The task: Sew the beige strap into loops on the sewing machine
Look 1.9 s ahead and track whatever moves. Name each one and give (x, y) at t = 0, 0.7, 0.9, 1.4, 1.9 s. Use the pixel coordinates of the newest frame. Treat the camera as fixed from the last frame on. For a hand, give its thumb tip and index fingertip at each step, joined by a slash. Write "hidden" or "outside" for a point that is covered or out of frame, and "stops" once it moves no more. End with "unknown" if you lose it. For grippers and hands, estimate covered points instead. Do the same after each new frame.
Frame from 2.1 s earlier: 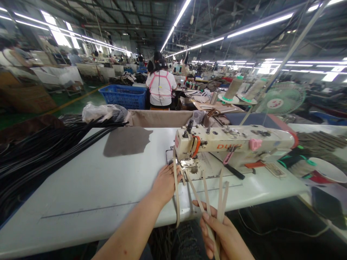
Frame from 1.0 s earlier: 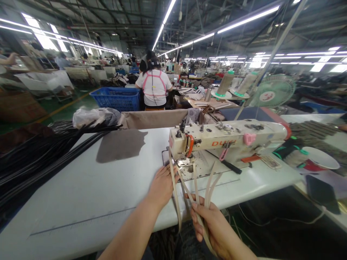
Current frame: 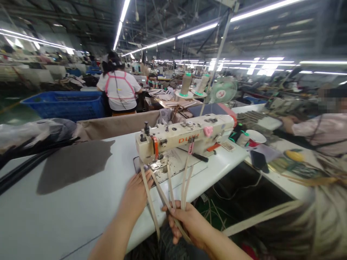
right hand: (169, 206)/(164, 209) (171, 216)/(163, 216) stops

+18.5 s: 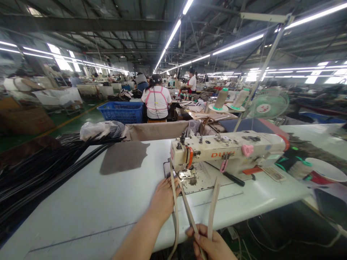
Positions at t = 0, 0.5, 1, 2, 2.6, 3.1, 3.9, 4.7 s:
bunch of beige straps: (201, 228) (203, 225) (205, 218) (203, 221) (198, 223) (197, 220) (194, 214) (197, 223)
right hand: (194, 229)/(187, 233) (196, 231)/(191, 237) (207, 220)/(198, 228) (200, 226)/(194, 217) (195, 224)/(189, 216) (193, 220)/(189, 214) (190, 213)/(185, 211) (194, 224)/(189, 228)

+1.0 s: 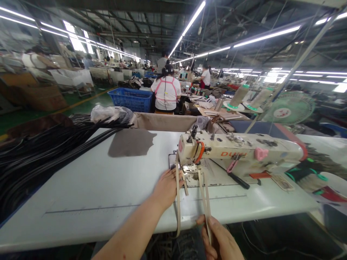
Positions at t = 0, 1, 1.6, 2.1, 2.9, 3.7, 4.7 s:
bunch of beige straps: (207, 213) (204, 216) (199, 216) (198, 214) (195, 208) (197, 216) (197, 217)
right hand: (210, 215)/(198, 221) (202, 220)/(194, 210) (196, 217)/(189, 208) (195, 213)/(190, 206) (192, 206)/(187, 203) (195, 217)/(188, 219) (196, 217)/(188, 219)

